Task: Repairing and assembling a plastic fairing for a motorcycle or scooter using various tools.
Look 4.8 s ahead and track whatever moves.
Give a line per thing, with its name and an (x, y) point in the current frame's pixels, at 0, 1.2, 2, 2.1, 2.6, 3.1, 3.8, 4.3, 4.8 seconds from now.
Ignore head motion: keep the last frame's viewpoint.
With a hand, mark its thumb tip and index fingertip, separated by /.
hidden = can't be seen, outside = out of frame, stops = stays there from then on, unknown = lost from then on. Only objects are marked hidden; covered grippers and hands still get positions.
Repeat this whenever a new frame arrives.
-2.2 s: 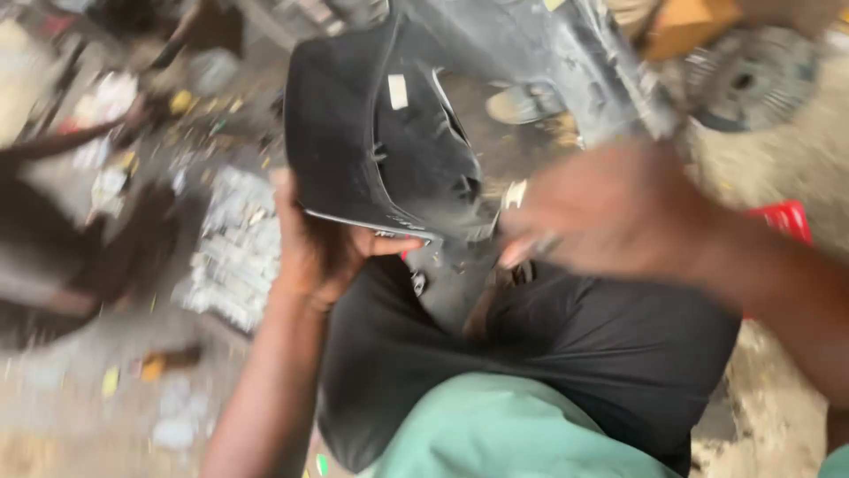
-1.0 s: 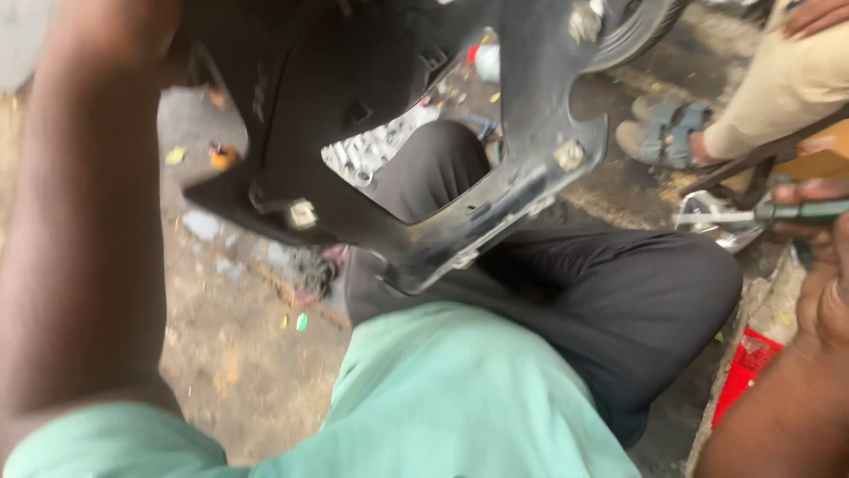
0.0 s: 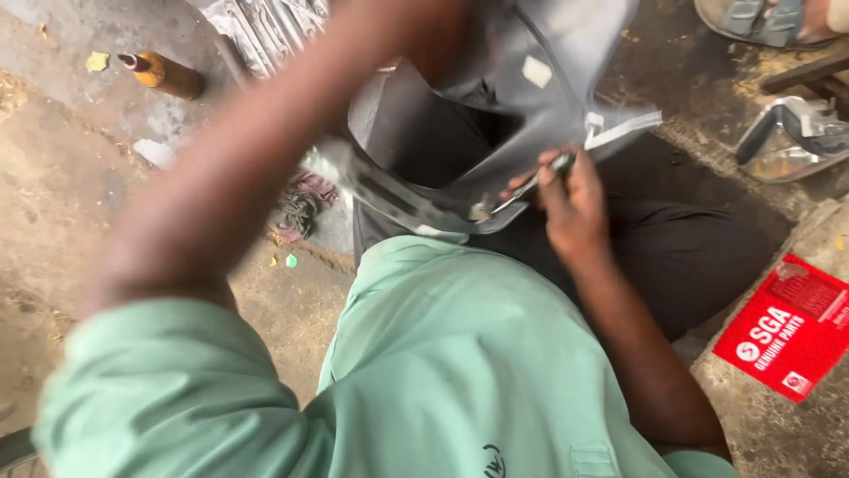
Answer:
grey-black plastic fairing: (484, 100) (485, 78) (521, 106) (521, 110) (524, 128) (521, 114) (519, 100) (517, 102) (512, 95)
green-handled screwdriver: (537, 179) (564, 161) (544, 218) (541, 220) (518, 223) (575, 188) (561, 167) (536, 131) (470, 142)
left hand: (487, 69)/(461, 43) (494, 222)/(470, 190) (491, 244)/(472, 221) (491, 243)/(472, 219) (487, 247)/(471, 223) (481, 237)/(471, 205) (481, 220)/(471, 194) (482, 216)/(470, 193) (481, 227)/(465, 203)
right hand: (552, 166)/(551, 158) (584, 142)/(597, 140) (541, 228)/(538, 217) (539, 233)/(541, 217) (543, 242)/(534, 222) (546, 207)/(556, 187) (559, 173)/(585, 135) (518, 161)/(537, 151) (497, 163)/(513, 134)

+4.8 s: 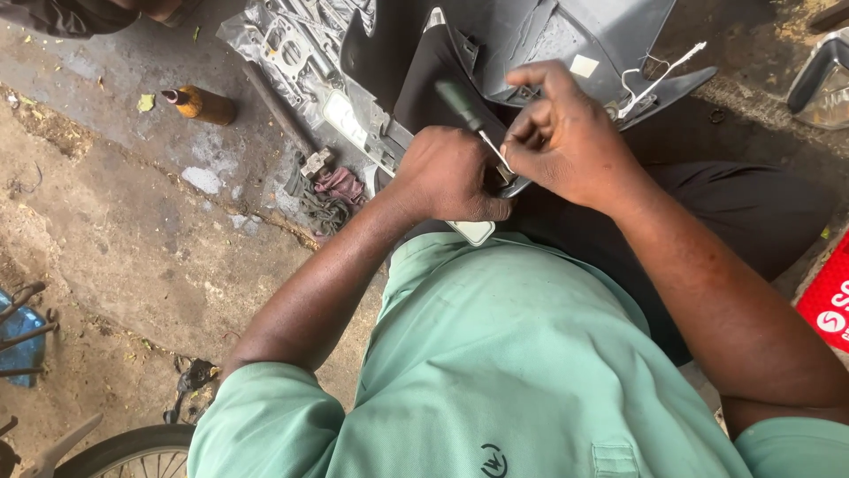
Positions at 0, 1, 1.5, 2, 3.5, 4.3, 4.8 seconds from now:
grey-black plastic fairing: (511, 66) (509, 52) (493, 51) (498, 20) (520, 37) (538, 78) (541, 84)
green-handled screwdriver: (474, 122) (629, 72) (667, 60) (674, 46) hidden (616, 176) (615, 179)
left hand: (503, 208)/(482, 187) (491, 213)/(478, 177) (480, 227)/(484, 177) (479, 220)/(481, 155) (530, 203)/(483, 186) (548, 198)/(595, 173) (557, 205)/(594, 180)
right hand: (505, 138)/(517, 105) (681, 105)/(692, 95) (648, 99)/(676, 55) (675, 79)/(692, 62) (765, 46)/(708, 88) (698, 164)/(669, 185) (689, 139)/(656, 167)

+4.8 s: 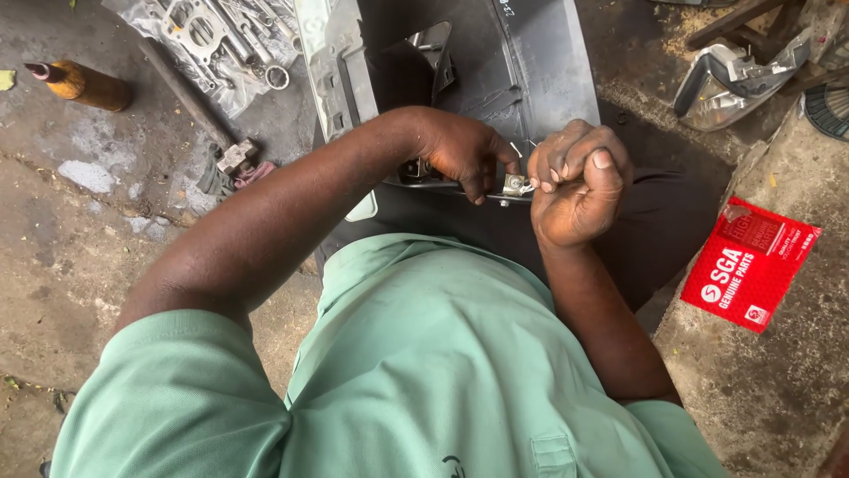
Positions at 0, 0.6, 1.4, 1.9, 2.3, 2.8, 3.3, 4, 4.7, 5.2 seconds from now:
grey-black plastic fairing: (464, 80) (456, 84) (457, 94) (458, 86) (451, 81) (465, 78) (462, 56) (464, 58) (458, 91) (457, 89)
left hand: (476, 207)/(511, 184) (466, 217)/(500, 193) (473, 214)/(494, 199) (473, 210)/(504, 191) (467, 209)/(500, 189) (469, 189)/(498, 165) (473, 192)/(500, 168) (478, 209)/(508, 186) (471, 218)/(491, 203) (474, 216)/(492, 199)
right hand: (602, 152)/(570, 176) (569, 141)/(539, 153) (556, 135)/(534, 151) (525, 168)/(556, 163) (521, 209)/(530, 181) (528, 180)/(525, 153) (537, 196)/(536, 152) (539, 215)/(549, 168) (535, 209)/(546, 180) (530, 205)/(542, 164)

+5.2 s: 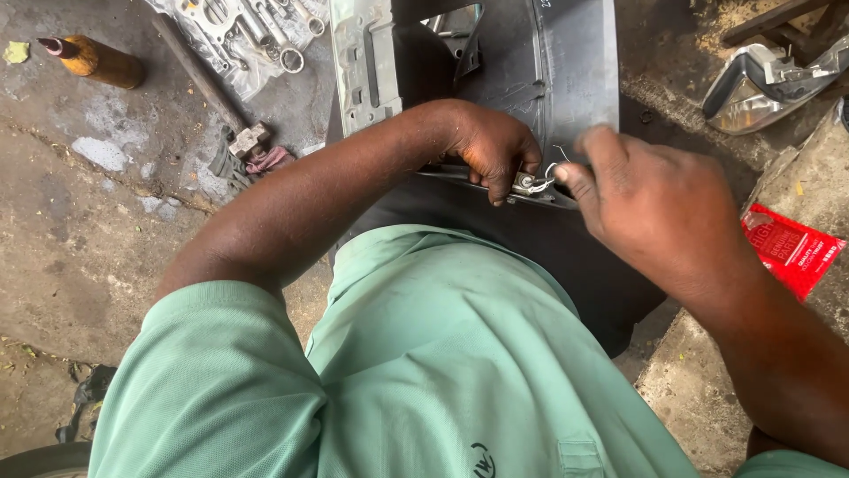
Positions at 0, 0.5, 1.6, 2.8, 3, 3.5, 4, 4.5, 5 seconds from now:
grey-black plastic fairing: (484, 73) (486, 76) (493, 81) (492, 80) (493, 79) (506, 76) stops
green-handled screwdriver: (557, 179) (573, 180) (579, 181) (577, 185) (581, 182) (678, 136) (598, 118) (556, 138) (513, 158)
small metal screw: (527, 182) (527, 182) (527, 182) (525, 190) (526, 182) (547, 148) (571, 109) hidden hidden
left hand: (495, 208)/(514, 191) (499, 211)/(515, 196) (498, 213)/(515, 195) (515, 204)/(530, 193) (519, 201)/(529, 195) (549, 141)/(558, 137) (563, 96)/(558, 96) (543, 72)/(545, 74) (429, 100)/(436, 102)
right hand: (563, 192)/(579, 148) (567, 191)/(582, 153) (571, 200)/(590, 158) (557, 192)/(581, 167) (557, 199)/(587, 169) (671, 146)/(684, 146) (560, 121)/(580, 102) (803, 189)/(775, 206) (513, 166)/(522, 144)

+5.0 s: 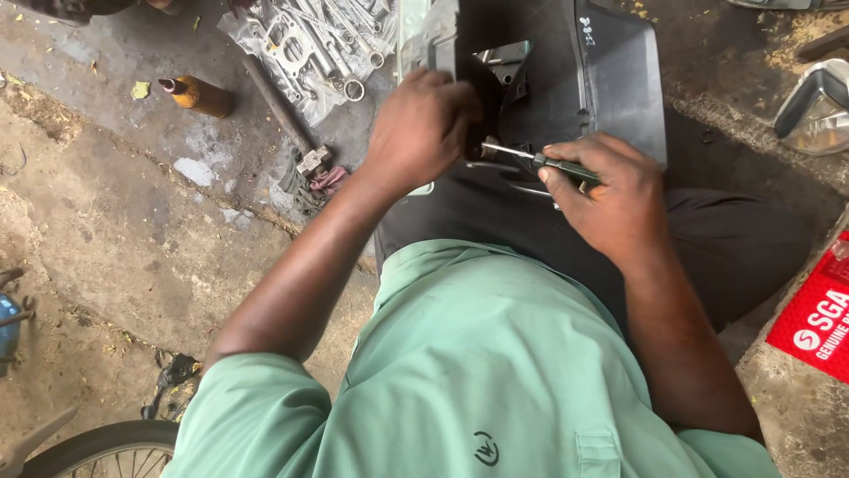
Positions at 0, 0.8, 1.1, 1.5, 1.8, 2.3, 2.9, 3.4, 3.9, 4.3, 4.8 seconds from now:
green-handled screwdriver: (547, 162) (552, 165) (553, 163) (561, 157) (568, 157) (561, 162) (541, 165) (542, 155) (541, 158) (543, 145) (521, 146)
left hand: (464, 109)/(471, 111) (486, 175)/(469, 151) (484, 174)/(466, 152) (485, 176)/(468, 153) (484, 176)/(468, 154) (494, 161)/(464, 149) (474, 142)/(482, 137) (481, 142)/(493, 141) (480, 145)/(494, 143) (482, 148)/(496, 144) (490, 151)/(491, 142)
right hand: (547, 170)/(555, 149) (554, 171)/(560, 154) (556, 160)/(572, 153) (557, 161)/(591, 122) (560, 161)/(627, 90) (564, 161)/(584, 112) (529, 165)/(557, 146) (536, 157)/(555, 140) (539, 158)/(565, 158) (541, 158)/(576, 127) (506, 152)/(522, 146)

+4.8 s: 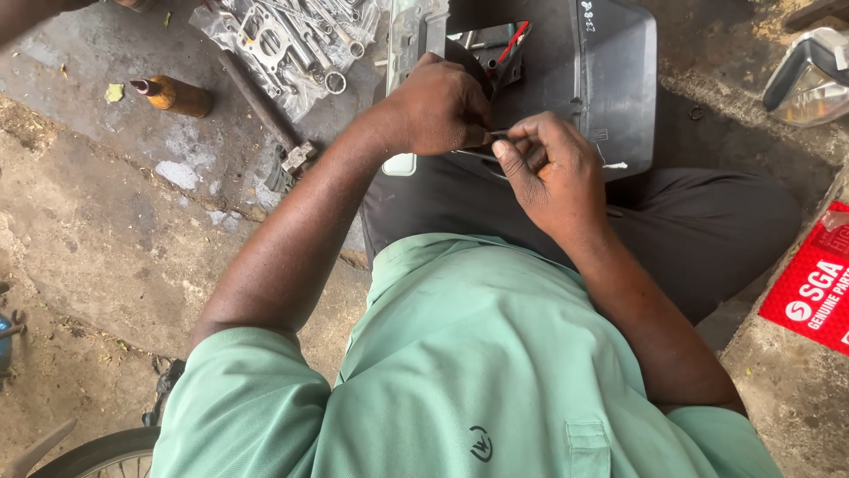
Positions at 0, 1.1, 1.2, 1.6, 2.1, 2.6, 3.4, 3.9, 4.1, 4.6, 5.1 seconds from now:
grey-black plastic fairing: (531, 73) (530, 75) (528, 76) (530, 75) (516, 80) (515, 81) (521, 77) (521, 73) (520, 75) (526, 78) (524, 85)
green-handled screwdriver: (511, 134) (512, 118) (505, 122) (503, 124) (500, 118) (507, 119) (506, 120) (522, 116) (526, 116) (531, 113) (565, 110)
small metal screw: hidden (472, 129) hidden hidden hidden hidden hidden (490, 119) (492, 109) (496, 113) (535, 79)
left hand: (481, 142)/(480, 132) (461, 121)/(501, 98) (464, 116)/(501, 89) (465, 117)/(502, 90) (466, 118)/(498, 89) (473, 121)/(500, 92) (473, 125)/(503, 88) (467, 123)/(502, 89) (491, 119)/(502, 97) (497, 121)/(497, 115) (500, 81)/(502, 58)
right hand: (496, 142)/(513, 134) (472, 136)/(485, 126) (476, 128)/(487, 133) (478, 124)/(492, 134) (476, 128)/(487, 144) (473, 139)/(488, 141) (477, 130)/(491, 140) (494, 121)/(495, 131) (500, 113)/(495, 123) (509, 108)/(503, 122) (543, 83)/(539, 88)

